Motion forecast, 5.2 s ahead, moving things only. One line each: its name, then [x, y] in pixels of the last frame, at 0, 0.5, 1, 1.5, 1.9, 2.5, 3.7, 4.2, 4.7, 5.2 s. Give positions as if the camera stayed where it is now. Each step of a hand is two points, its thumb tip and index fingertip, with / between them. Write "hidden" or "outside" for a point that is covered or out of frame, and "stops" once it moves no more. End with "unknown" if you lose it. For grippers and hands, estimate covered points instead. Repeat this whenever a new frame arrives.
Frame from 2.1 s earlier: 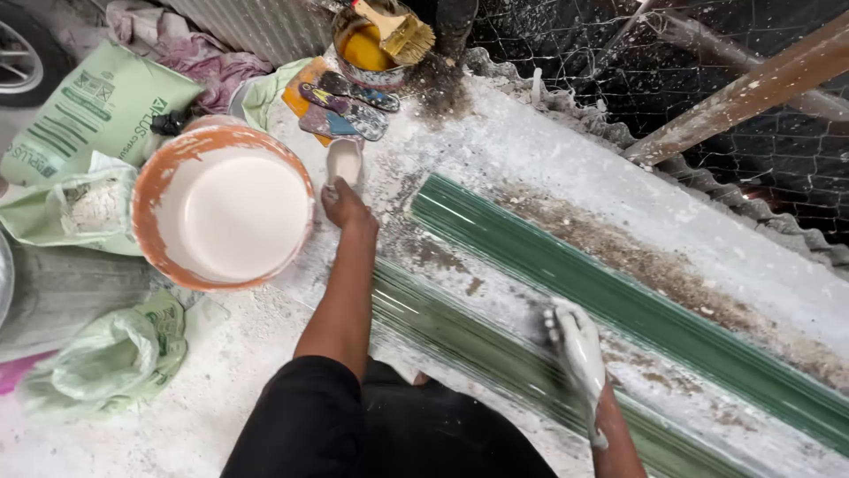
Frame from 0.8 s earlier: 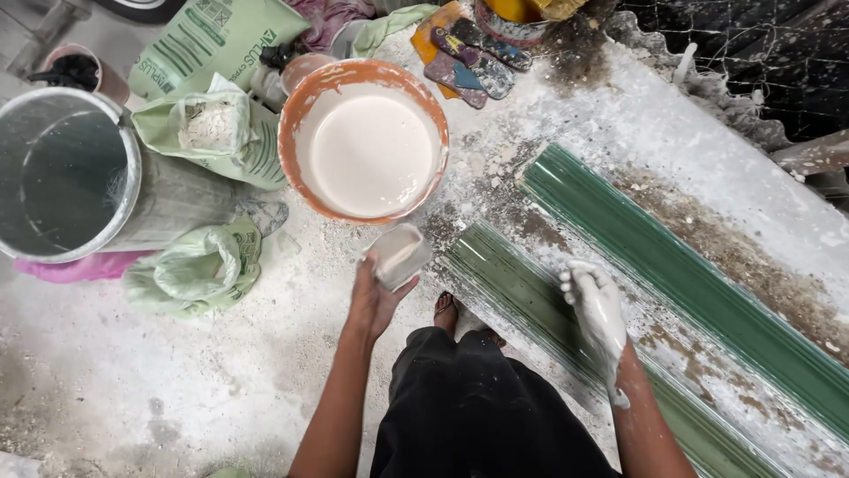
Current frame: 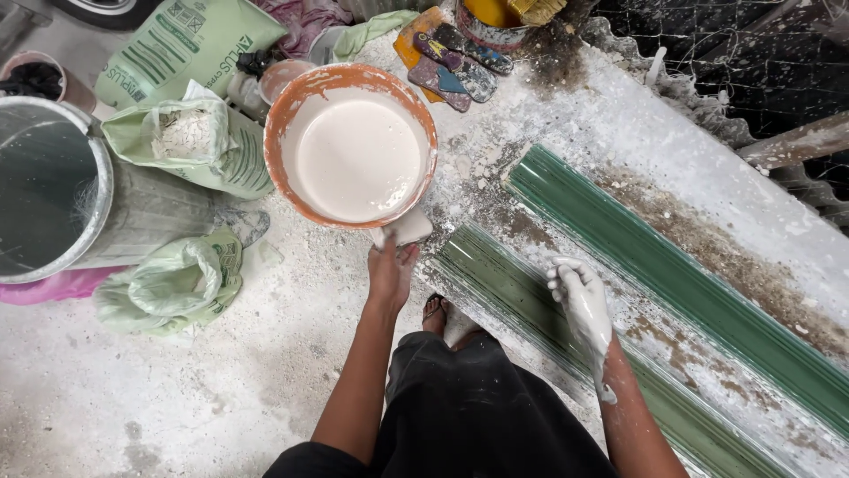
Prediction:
small plaster-coated plastic scoop: [407, 228] [398, 236] [394, 237] [400, 233] [406, 231] [404, 223] [469, 173] [469, 173] [471, 169] [455, 161]
left hand: [383, 230]/[396, 232] [398, 247]/[402, 246] [398, 253]/[390, 246] [405, 247]/[394, 252] [411, 250]/[397, 246] [415, 238]/[382, 236] [460, 177]/[456, 167] [456, 176]/[449, 153] [477, 158]/[440, 155] [471, 157]/[436, 151]
right hand: [564, 267]/[554, 261] [563, 266]/[552, 260] [552, 249]/[540, 244] [560, 248]/[549, 244] [567, 243]/[555, 238] [580, 237]/[570, 232] [594, 238]/[583, 233] [571, 236]/[561, 233] [580, 239]/[569, 236] [585, 240]/[575, 236]

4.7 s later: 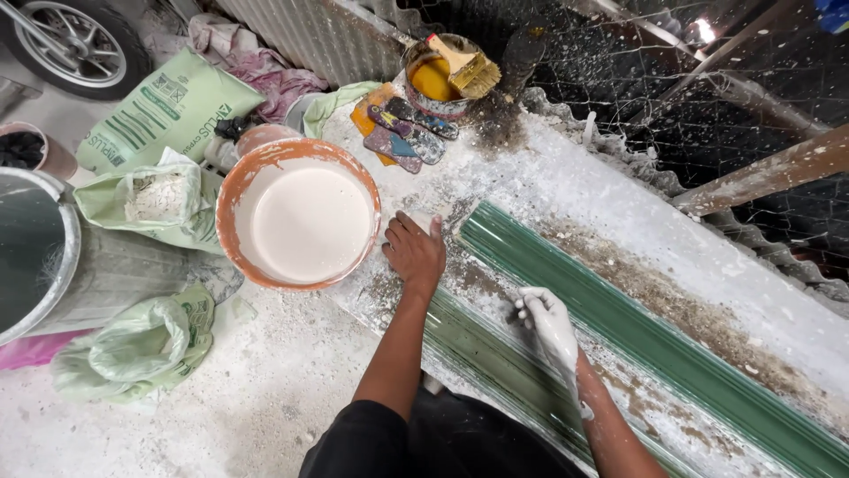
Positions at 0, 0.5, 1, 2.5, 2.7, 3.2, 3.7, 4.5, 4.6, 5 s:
small plaster-coated plastic scoop: [424, 226] [412, 216] [432, 221] [427, 226] [425, 234] [394, 294] [210, 275] [168, 190] [158, 184] [145, 172]
left hand: [429, 216]/[395, 212] [426, 213]/[394, 206] [436, 194]/[414, 203] [425, 247]/[404, 220] [421, 250]/[398, 225] [383, 303]/[381, 285] [211, 273]/[197, 268] [124, 173]/[169, 174] [104, 173]/[150, 165] [98, 158]/[146, 158]
right hand: [529, 296]/[519, 291] [534, 297]/[525, 291] [542, 298]/[533, 293] [538, 308]/[529, 303] [542, 312]/[534, 308] [527, 307]/[519, 303] [475, 258]/[467, 250] [161, 204]/[155, 189] [139, 201]/[138, 183] [122, 191]/[139, 166]

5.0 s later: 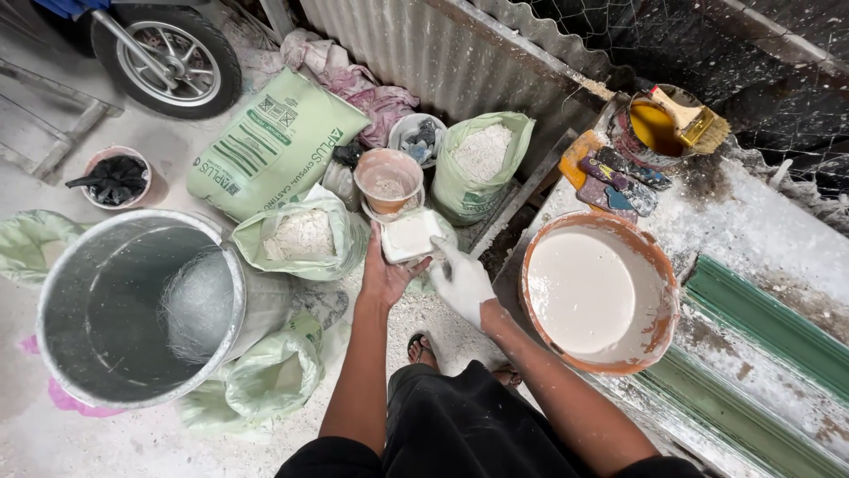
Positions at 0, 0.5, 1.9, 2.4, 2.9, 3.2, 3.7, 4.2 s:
small plaster-coated plastic scoop: [411, 235] [407, 223] [412, 211] [406, 188] [414, 192] [415, 217] [392, 206] [395, 223]
left hand: [372, 225]/[403, 218] [380, 207]/[412, 207] [405, 202]/[398, 214] [421, 191]/[384, 187] [418, 201]/[399, 182] [361, 198]/[402, 197] [392, 200]/[377, 202] [381, 209]/[376, 200]
right hand: [435, 265]/[437, 236] [430, 250]/[434, 226] [426, 256]/[422, 229] [446, 291]/[447, 261] [453, 294]/[450, 278] [459, 295]/[453, 277] [457, 295]/[451, 280] [477, 350]/[469, 340]

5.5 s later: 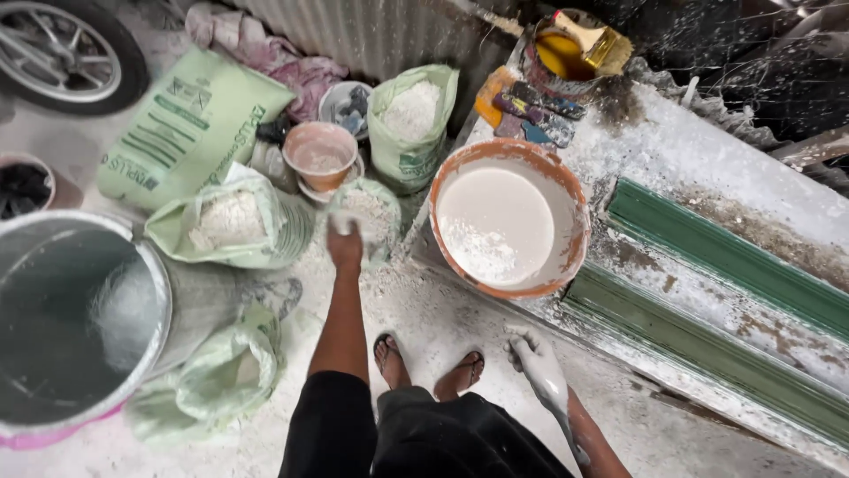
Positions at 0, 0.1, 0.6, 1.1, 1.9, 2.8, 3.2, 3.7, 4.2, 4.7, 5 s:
small plaster-coated plastic scoop: [348, 223] [372, 235] [337, 225] [359, 226] [444, 235] [517, 206] [539, 185] [699, 178] [665, 192] [722, 218] [803, 260]
left hand: [373, 225]/[347, 219] [393, 233]/[373, 224] [390, 237]/[378, 228] [365, 237]/[343, 220] [419, 240]/[406, 194] [502, 208]/[496, 204] [520, 185]/[520, 185] [695, 167]/[674, 158] [656, 183]/[647, 175] [715, 204]/[710, 186] [800, 247]/[797, 228]
right hand: [515, 338]/[506, 329] [511, 341]/[503, 334] [494, 342]/[487, 332] [497, 340]/[488, 333] [519, 350]/[511, 341] [691, 343]/[678, 334] [720, 321]/[707, 310] [761, 332]/[754, 318] [816, 379]/[810, 366] outside outside

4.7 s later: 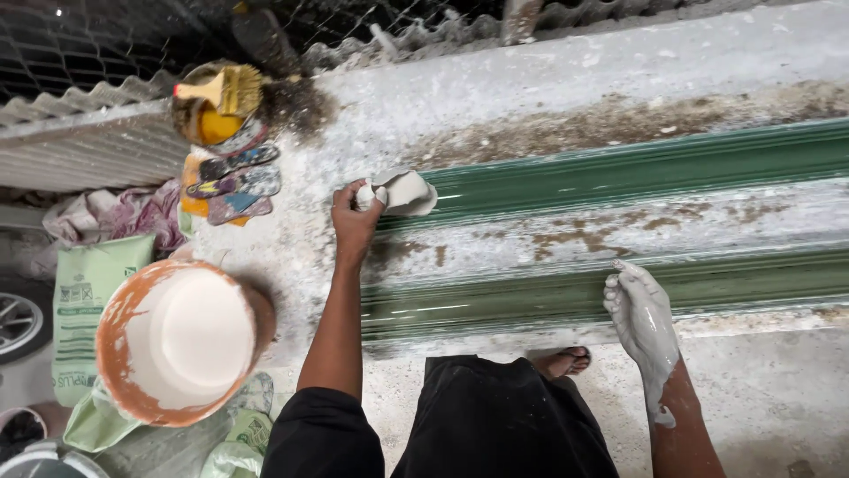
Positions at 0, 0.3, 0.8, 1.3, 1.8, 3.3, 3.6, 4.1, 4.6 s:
small plaster-coated plastic scoop: [403, 195] [559, 160] outside outside outside [727, 211] [563, 254] [310, 270] [250, 262]
left hand: [380, 194]/[367, 181] [489, 163]/[477, 147] [779, 91]/[764, 74] outside outside [629, 225]/[604, 219] [517, 253]/[493, 250] [350, 276]/[328, 265] [318, 284]/[300, 271]
right hand: [623, 273]/[616, 263] [734, 264]/[725, 249] outside outside outside [738, 196]/[717, 197] [612, 209]/[593, 212] [463, 222]/[456, 226] [414, 208]/[408, 210]

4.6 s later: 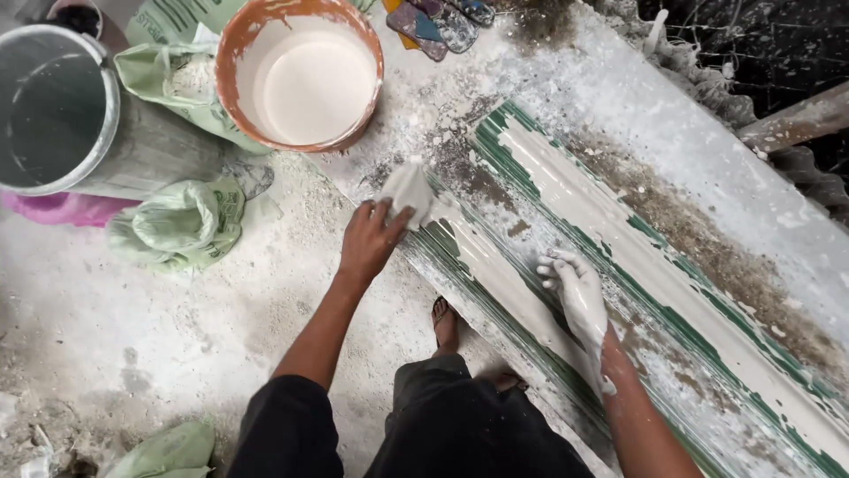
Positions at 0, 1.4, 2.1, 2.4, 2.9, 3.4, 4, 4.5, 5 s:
small plaster-coated plastic scoop: [407, 193] [289, 104] [289, 104] hidden hidden hidden hidden hidden hidden
left hand: [405, 234]/[406, 209] [409, 190]/[368, 186] [475, 157]/[423, 151] [614, 267]/[556, 250] [829, 445]/[754, 419] outside outside outside outside
right hand: [560, 262]/[550, 255] [455, 108]/[443, 104] [439, 166]/[429, 143] [585, 281]/[568, 249] outside/[787, 432] outside outside outside outside

